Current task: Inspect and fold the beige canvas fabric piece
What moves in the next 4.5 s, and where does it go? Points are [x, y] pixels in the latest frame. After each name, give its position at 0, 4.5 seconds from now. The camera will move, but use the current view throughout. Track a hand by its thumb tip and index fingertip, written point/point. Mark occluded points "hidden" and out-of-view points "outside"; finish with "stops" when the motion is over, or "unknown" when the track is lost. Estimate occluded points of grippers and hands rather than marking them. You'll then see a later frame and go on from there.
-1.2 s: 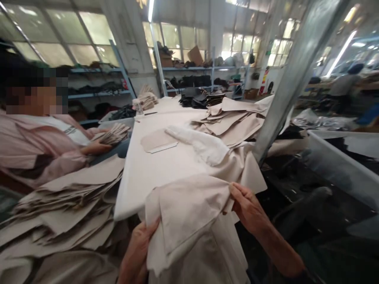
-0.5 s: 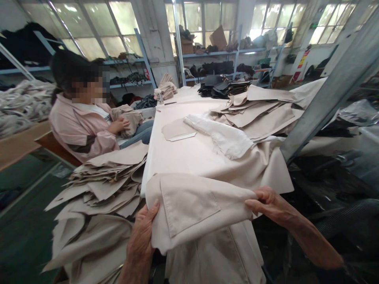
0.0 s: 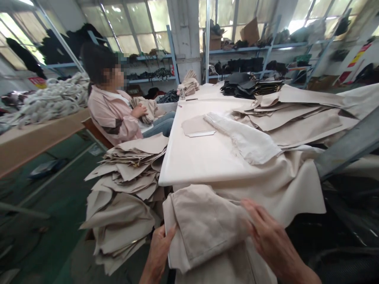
beige canvas piece with sewn pocket: [204, 225] [200, 163]
right hand: [243, 221]/[237, 207] [211, 165]/[207, 160]

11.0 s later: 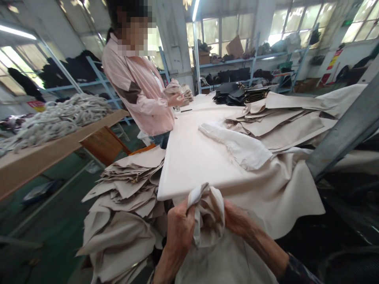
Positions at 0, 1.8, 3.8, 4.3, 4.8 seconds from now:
beige canvas piece with sewn pocket: [207, 215] [202, 224] [203, 251] [213, 254] [188, 273]
left hand: [195, 204]/[200, 202] [216, 255]/[222, 235] [142, 257]/[160, 234] [186, 255]/[196, 247] unknown

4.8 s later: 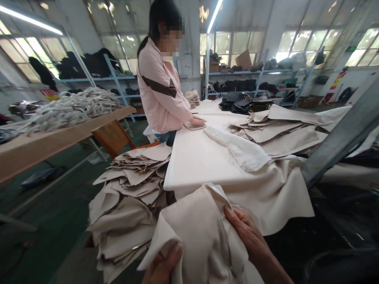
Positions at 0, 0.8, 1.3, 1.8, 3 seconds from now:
beige canvas piece with sewn pocket: [195, 235] [207, 231] [208, 226] [210, 228] [194, 232]
right hand: [225, 207]/[225, 224] [241, 252]/[241, 257] [254, 238]/[255, 233] [242, 226]/[244, 224] [245, 219]/[244, 227]

